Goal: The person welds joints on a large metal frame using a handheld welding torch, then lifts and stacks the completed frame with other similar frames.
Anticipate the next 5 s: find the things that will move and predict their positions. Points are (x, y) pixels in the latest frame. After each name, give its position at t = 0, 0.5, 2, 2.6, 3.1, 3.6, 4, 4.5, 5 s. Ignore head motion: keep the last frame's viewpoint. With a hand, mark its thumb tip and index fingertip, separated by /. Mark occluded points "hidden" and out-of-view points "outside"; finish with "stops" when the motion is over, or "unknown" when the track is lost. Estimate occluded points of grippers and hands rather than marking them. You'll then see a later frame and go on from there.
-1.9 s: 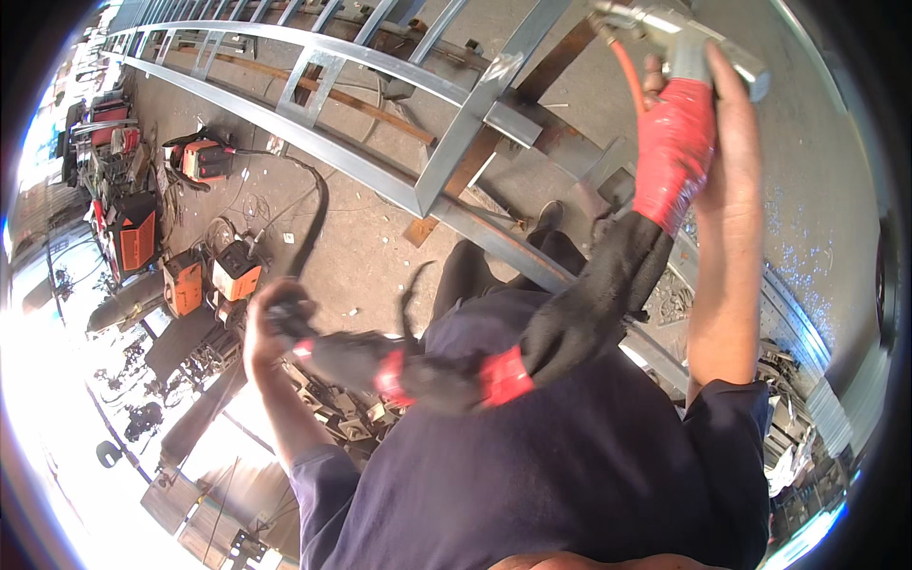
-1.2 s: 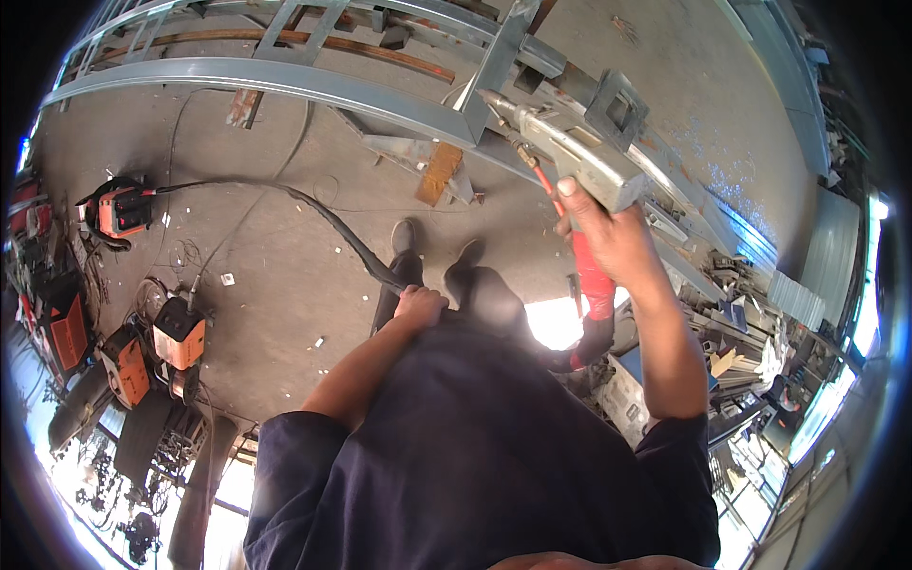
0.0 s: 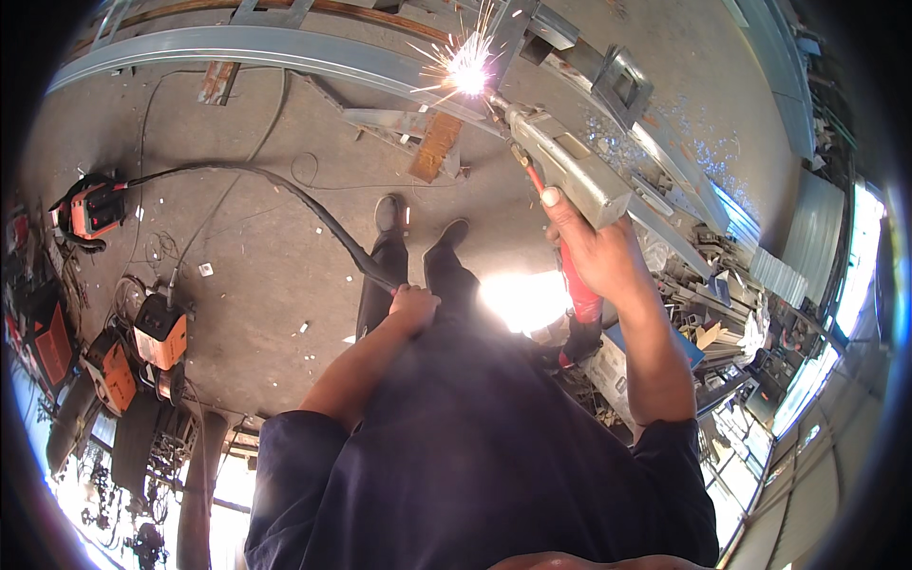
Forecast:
silver handheld welding torch: (574, 171) (584, 179) (585, 195) (584, 201) (587, 205) (587, 205) (588, 206) (589, 207) (591, 213)
right hand: (547, 194)/(545, 173) (558, 191)/(553, 191) (561, 211)/(554, 218) (562, 219)/(556, 218) (563, 225)/(558, 222) (563, 226)/(560, 220) (562, 227)/(560, 220) (563, 226)/(560, 221) (569, 234)/(562, 213)

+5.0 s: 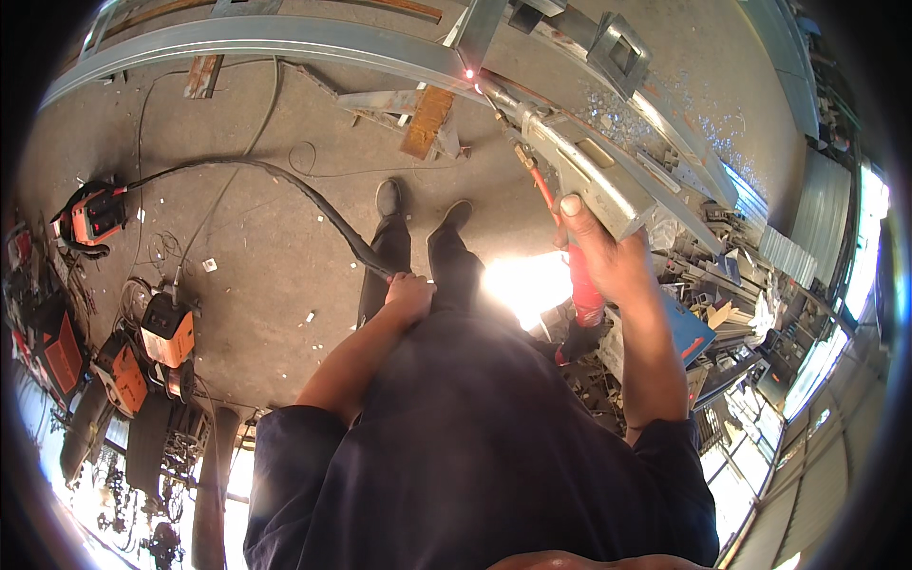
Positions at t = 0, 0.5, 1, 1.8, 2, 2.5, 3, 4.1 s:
silver handheld welding torch: (589, 178) (579, 197) stops
black torch cable with red tape: (388, 274) (417, 228) stops
left hand: (425, 298)/(428, 294) (556, 306)/(566, 250) (575, 277)/(573, 256) (574, 277)/(574, 258) stops
right hand: (566, 200)/(559, 180) (553, 228)/(551, 224) (551, 222)/(549, 216) stops

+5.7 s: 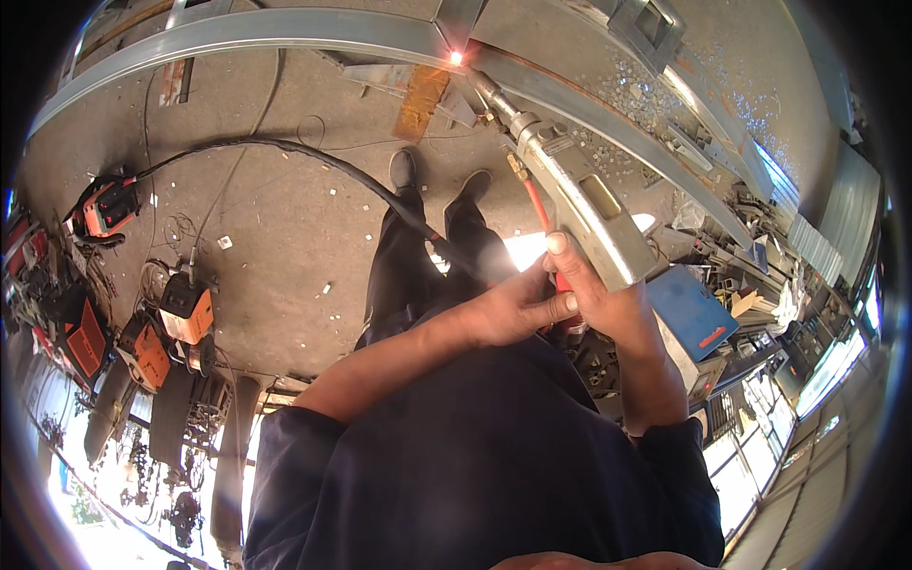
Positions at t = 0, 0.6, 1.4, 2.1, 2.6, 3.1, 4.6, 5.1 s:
silver handheld welding torch: (587, 208) (585, 208) (580, 208) (577, 209) (578, 210) (598, 226) outside outside
left hand: (580, 301)/(586, 271) (576, 303)/(582, 269) (574, 304)/(580, 271) (570, 306)/(576, 272) (569, 307)/(576, 277) (575, 331)/(581, 252) (138, 9)/(137, 12) (136, 11)/(137, 12)
right hand: (550, 238)/(551, 232) (548, 240)/(550, 231) (543, 243)/(546, 234) (541, 243)/(546, 236) (542, 244)/(546, 240) (571, 286)/(566, 254) (198, 17)/outside (215, 7)/outside

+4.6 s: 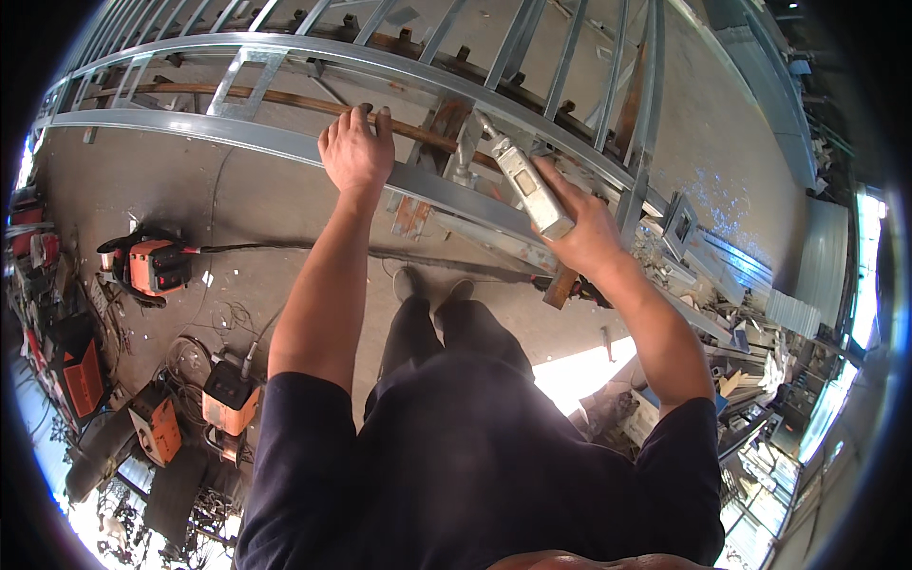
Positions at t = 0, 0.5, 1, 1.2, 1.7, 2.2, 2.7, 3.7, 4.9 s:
silver handheld welding torch: (533, 190) (527, 182) (527, 181) (530, 181) (540, 186) (570, 207) (568, 211) (602, 233) (555, 173)
left hand: (382, 111)/(365, 107) (382, 112)/(367, 108) (382, 113)/(366, 110) (381, 112)/(367, 111) (378, 112)/(365, 110) (373, 112)/(361, 112) (373, 112)/(360, 111) (377, 114)/(364, 115) (369, 126)/(361, 127)
right hand: (538, 220)/(538, 155) (528, 207)/(531, 151) (532, 212)/(534, 152) (532, 207)/(536, 151) (543, 214)/(546, 155) (572, 235)/(583, 182) (570, 234)/(579, 181) (593, 261)/(604, 219) (571, 197)/(543, 179)

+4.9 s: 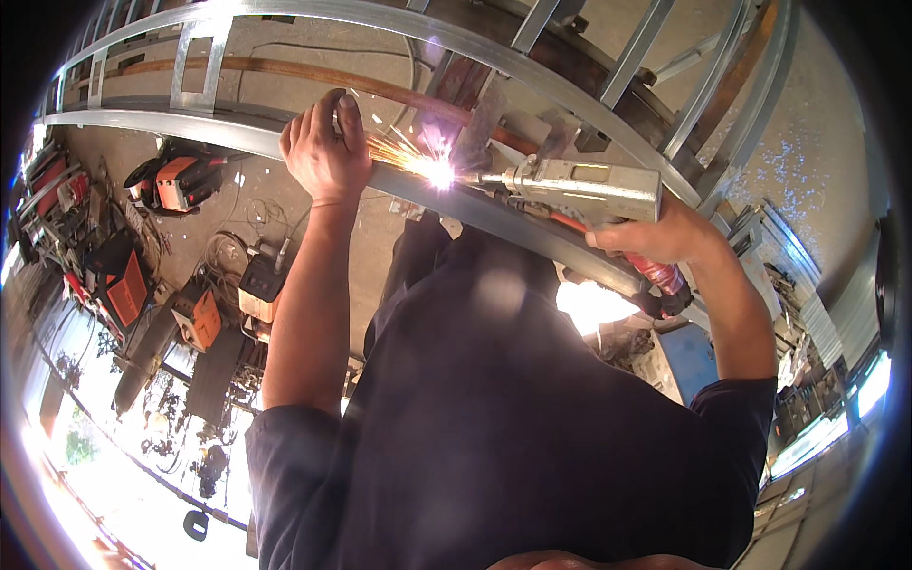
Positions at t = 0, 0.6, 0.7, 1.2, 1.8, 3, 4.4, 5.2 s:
silver handheld welding torch: (591, 192) (597, 196) (597, 197) (646, 230) (641, 234) (645, 240) hidden (180, 23)
black torch cable with red tape: hidden hidden hidden hidden hidden hidden (333, 277) (302, 274)
left hand: (349, 99)/(343, 94) (345, 99)/(339, 89) (343, 100)/(338, 89) (338, 99)/(333, 90) (336, 96)/(330, 91) (333, 96)/(326, 88) (318, 284)/(314, 264) (297, 283)/(297, 272)
right hand: (598, 239)/(576, 190) (599, 242)/(580, 196) (600, 242)/(580, 198) (645, 276)/(629, 231) stops

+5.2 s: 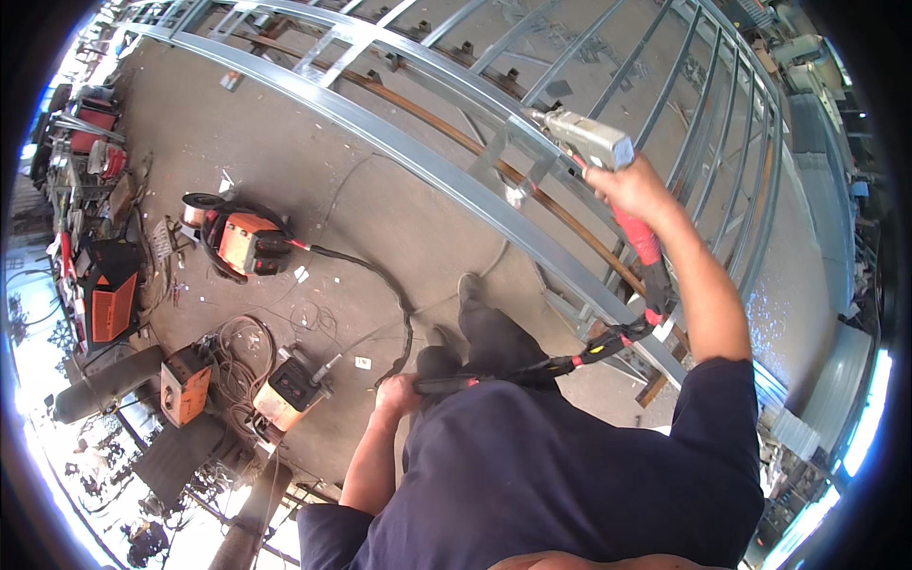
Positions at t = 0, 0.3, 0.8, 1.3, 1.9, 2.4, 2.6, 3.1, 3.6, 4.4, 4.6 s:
silver handheld welding torch: (591, 142) (562, 174) (550, 170) (550, 170) (553, 171) (554, 172) (554, 172) (564, 182) (589, 213) stops
left hand: (423, 393)/(420, 383) (434, 396)/(433, 386) (432, 395)/(432, 388) (433, 394)/(432, 389) (432, 392)/(434, 387) (432, 393)/(434, 390) (432, 393)/(435, 388) stops
right hand: (588, 172)/(585, 160) (565, 199)/(568, 151) (553, 197)/(557, 146) (551, 199)/(555, 144) (556, 200)/(559, 149) (557, 200)/(558, 149) (557, 200)/(559, 149) (565, 211)/(567, 156) (589, 242)/(596, 190) stops

